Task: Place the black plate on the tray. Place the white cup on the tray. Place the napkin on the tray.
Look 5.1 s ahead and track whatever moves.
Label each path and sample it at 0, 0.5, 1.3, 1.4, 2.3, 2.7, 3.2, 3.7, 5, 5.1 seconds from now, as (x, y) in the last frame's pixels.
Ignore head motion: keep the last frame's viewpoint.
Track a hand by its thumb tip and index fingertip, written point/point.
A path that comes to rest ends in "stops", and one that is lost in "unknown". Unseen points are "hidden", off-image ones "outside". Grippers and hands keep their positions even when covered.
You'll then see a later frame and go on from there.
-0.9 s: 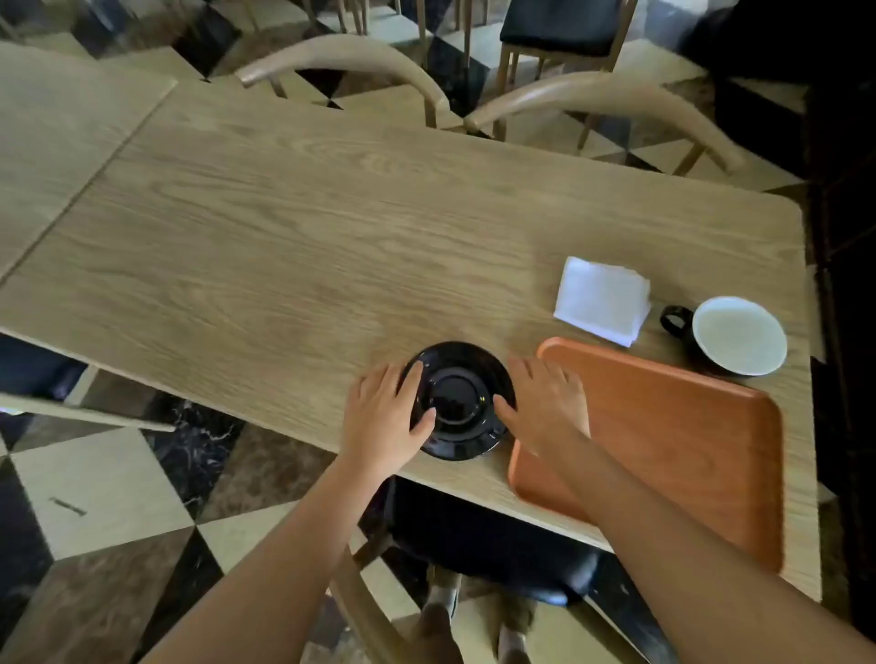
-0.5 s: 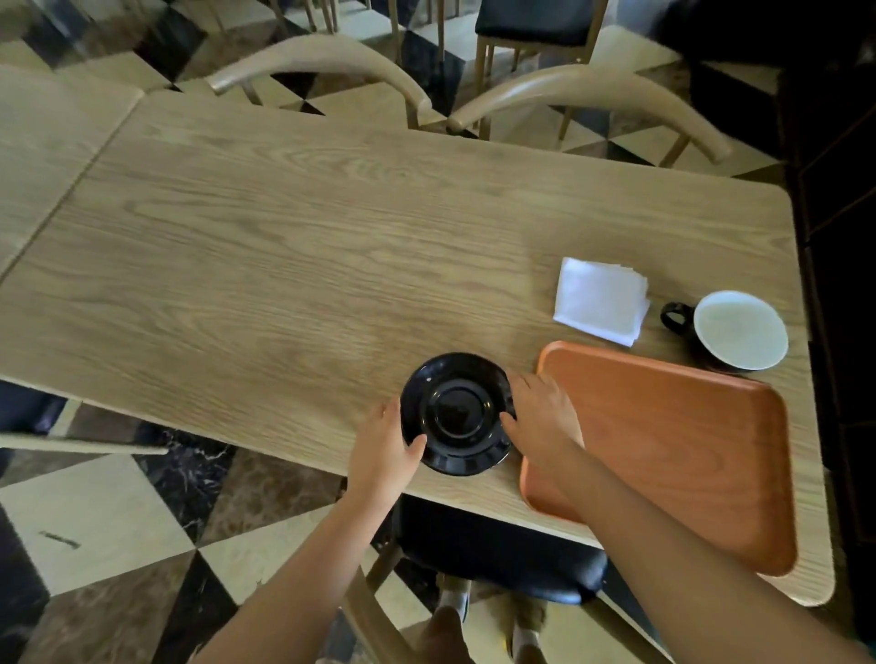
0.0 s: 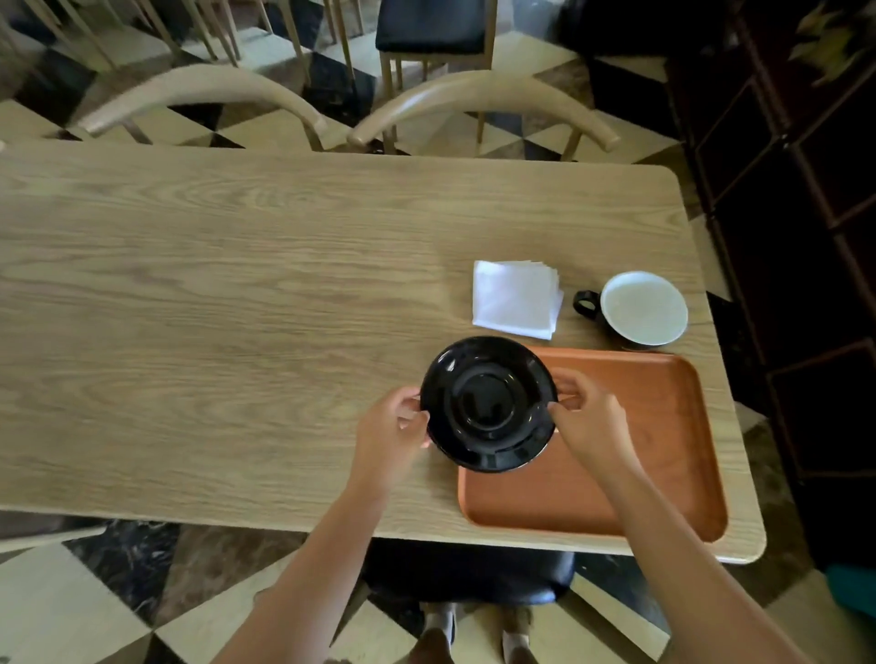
black cup with white interior: (642, 311) (642, 311) (642, 311) (642, 311) (645, 339) (648, 386) (649, 376) (664, 377) stops
left hand: (418, 417)/(422, 394) (435, 417)/(442, 390) (513, 371)/(502, 324) (554, 364)/(556, 306) (614, 382)/(596, 347) (637, 428)/(611, 398) (640, 425)/(616, 386) (477, 309)/(465, 268) (465, 286)/(473, 280) (474, 301)/(485, 293)
right hand: (549, 409)/(536, 377) (556, 423)/(546, 394) (619, 366)/(624, 333) (629, 367)/(633, 327) (678, 377)/(674, 365) (679, 429)/(682, 411) (679, 425)/(684, 396) (531, 315)/(530, 270) (547, 303)/(533, 272) (569, 309)/(560, 274)

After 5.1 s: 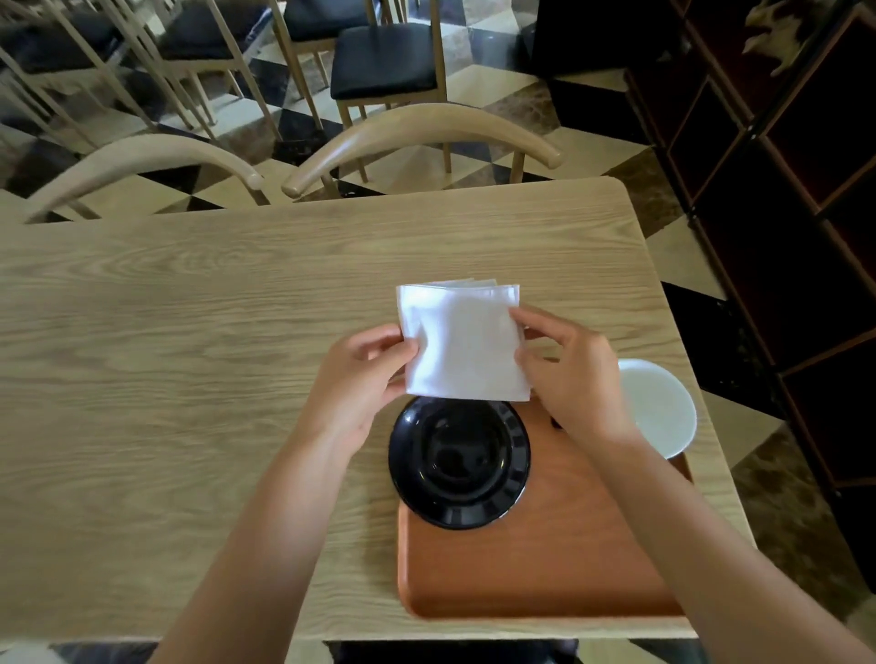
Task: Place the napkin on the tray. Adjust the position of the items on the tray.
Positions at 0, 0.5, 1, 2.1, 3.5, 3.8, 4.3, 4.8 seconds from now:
black cup with white interior: (652, 408) (652, 408) (652, 408) (652, 408) (635, 407) (629, 410) (599, 422) (599, 424)
folded white napkin: (464, 341) (637, 550) (642, 548) (661, 563) (661, 563) (661, 563) (661, 563) (646, 548)
left hand: (416, 344)/(422, 336) (563, 548)/(583, 526) (579, 547)/(569, 504) (483, 564)/(452, 510) (614, 438)/(579, 395) (595, 423)/(583, 382) (563, 436)/(562, 397) (633, 605)/(638, 549)
right hand: (524, 343)/(511, 304) (696, 561)/(685, 504) (688, 553)/(674, 506) (524, 542)/(510, 501) (677, 423)/(686, 379) (688, 422)/(672, 379) (662, 436)/(645, 391) (679, 605)/(653, 544)

